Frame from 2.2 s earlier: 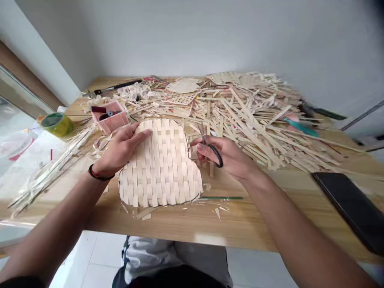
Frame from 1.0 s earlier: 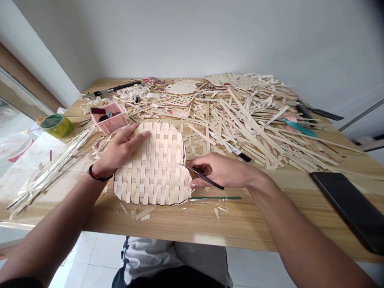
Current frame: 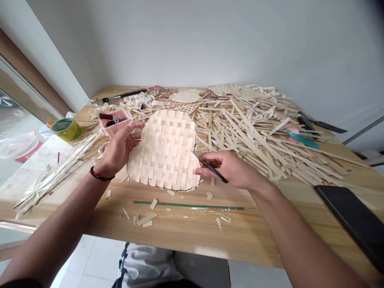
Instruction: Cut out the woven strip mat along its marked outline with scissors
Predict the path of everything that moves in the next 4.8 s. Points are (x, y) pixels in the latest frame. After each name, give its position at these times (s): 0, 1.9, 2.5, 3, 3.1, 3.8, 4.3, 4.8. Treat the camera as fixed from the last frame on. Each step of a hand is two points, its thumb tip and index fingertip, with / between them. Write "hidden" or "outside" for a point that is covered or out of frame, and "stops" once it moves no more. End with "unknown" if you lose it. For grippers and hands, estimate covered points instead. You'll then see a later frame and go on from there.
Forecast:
woven strip mat with black outline: (164, 151) (187, 120) (167, 130) (176, 127) (177, 126) (182, 122) stops
black-handled scissors: (208, 166) (235, 138) (211, 149) (221, 145) (222, 144) (226, 142) stops
left hand: (135, 120)/(144, 128) (158, 141)/(158, 148) (140, 126)/(138, 137) (147, 134)/(144, 142) (147, 135)/(145, 141) (143, 132)/(143, 136) (143, 132)/(140, 135) (145, 136)/(142, 140)
right hand: (190, 174)/(208, 174) (214, 139)/(218, 139) (195, 149)/(198, 148) (202, 147)/(208, 144) (203, 147)/(209, 144) (208, 144)/(213, 142) (206, 146)/(211, 144) (207, 146)/(214, 144)

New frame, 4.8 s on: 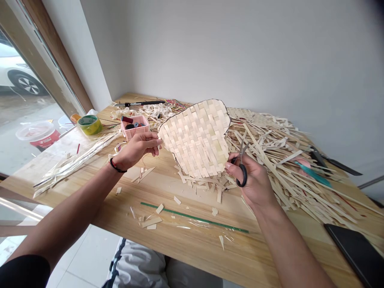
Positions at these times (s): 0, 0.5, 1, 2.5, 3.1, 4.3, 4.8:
woven strip mat with black outline: (198, 138) (198, 138) (194, 139) (191, 141) (193, 138) (194, 166) (201, 172)
black-handled scissors: (241, 163) (240, 165) (233, 166) (229, 164) (229, 164) (239, 161) (247, 160)
left hand: (164, 142)/(159, 145) (165, 143)/(160, 143) (164, 139)/(158, 145) (162, 136)/(159, 135) (166, 139)/(163, 129) (171, 142)/(166, 150) (172, 149)/(166, 158)
right hand: (221, 162)/(227, 161) (221, 162)/(226, 162) (215, 165)/(220, 163) (211, 166)/(217, 164) (212, 164)/(216, 163) (222, 159)/(225, 157) (229, 158)/(234, 155)

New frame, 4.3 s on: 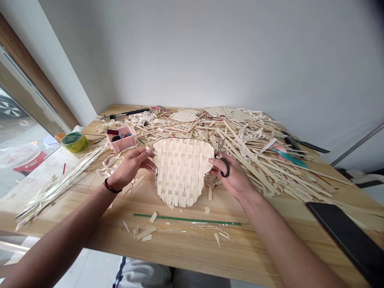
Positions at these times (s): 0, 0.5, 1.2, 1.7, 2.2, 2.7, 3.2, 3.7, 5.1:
woven strip mat with black outline: (182, 170) (188, 174) (188, 174) (187, 175) (186, 173) (185, 172) stops
left hand: (156, 150)/(153, 158) (157, 157)/(154, 165) (158, 161)/(155, 162) (156, 160)/(154, 162) (155, 159)/(154, 161) (155, 159)/(153, 162) (156, 157)/(153, 165) (156, 163)/(155, 162) (156, 157)/(153, 156)

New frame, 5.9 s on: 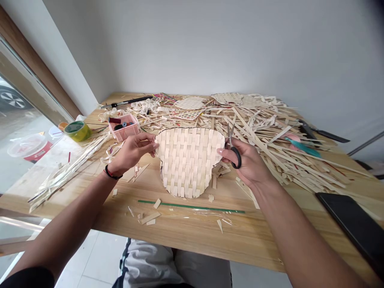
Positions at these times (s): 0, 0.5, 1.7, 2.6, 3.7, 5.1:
woven strip mat with black outline: (188, 160) (189, 160) (179, 150) (177, 152) (175, 153) (174, 155)
black-handled scissors: (233, 147) (233, 147) (229, 147) (224, 153) (221, 153) (221, 157)
left hand: (161, 146)/(156, 147) (162, 145)/(155, 151) (159, 144)/(153, 134) (158, 144)/(154, 133) (161, 146)/(156, 128) (160, 151)/(156, 131)
right hand: (212, 153)/(219, 148) (213, 152)/(219, 147) (212, 145)/(215, 146) (207, 155)/(215, 159) (205, 153)/(219, 163) (203, 159)/(218, 168)

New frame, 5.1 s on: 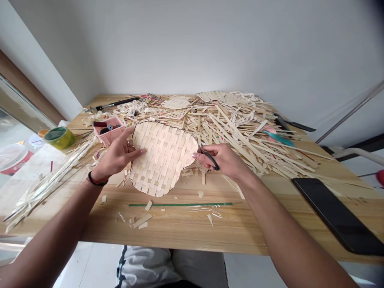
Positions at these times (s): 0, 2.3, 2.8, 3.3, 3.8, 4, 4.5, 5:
woven strip mat with black outline: (161, 156) (160, 161) (160, 160) (159, 160) (157, 157) (159, 160) (156, 183) (157, 191)
black-handled scissors: (206, 154) (205, 156) (205, 157) (205, 157) (216, 141) (218, 140) (203, 165) (196, 171)
right hand: (189, 157)/(205, 165) (189, 161)/(210, 166) (188, 163)/(210, 165) (188, 162)/(213, 165) (200, 139)/(205, 147) (203, 136)/(203, 142) (187, 173)/(188, 170) (182, 183)/(195, 179)

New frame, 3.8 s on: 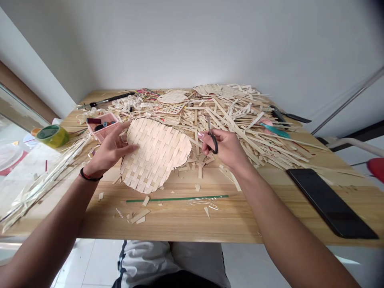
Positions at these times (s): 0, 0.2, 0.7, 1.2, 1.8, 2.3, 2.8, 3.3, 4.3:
woven strip mat with black outline: (153, 153) (155, 156) (153, 179) (154, 187) (157, 187) stops
black-handled scissors: (212, 135) (214, 134) (199, 159) (193, 166) stops
left hand: (140, 145)/(135, 124) (142, 147)/(137, 127) (149, 159)/(151, 147) (154, 165)/(159, 154) (154, 165)/(158, 153) (153, 167)/(157, 153) (153, 167)/(157, 154) stops
right hand: (195, 134)/(202, 141) (198, 130)/(199, 137) (183, 168)/(184, 165) (179, 178)/(192, 174) (177, 175)/(193, 174) (177, 176)/(191, 174) (177, 177)/(189, 176) (176, 178)/(189, 175) (173, 174)/(197, 172)

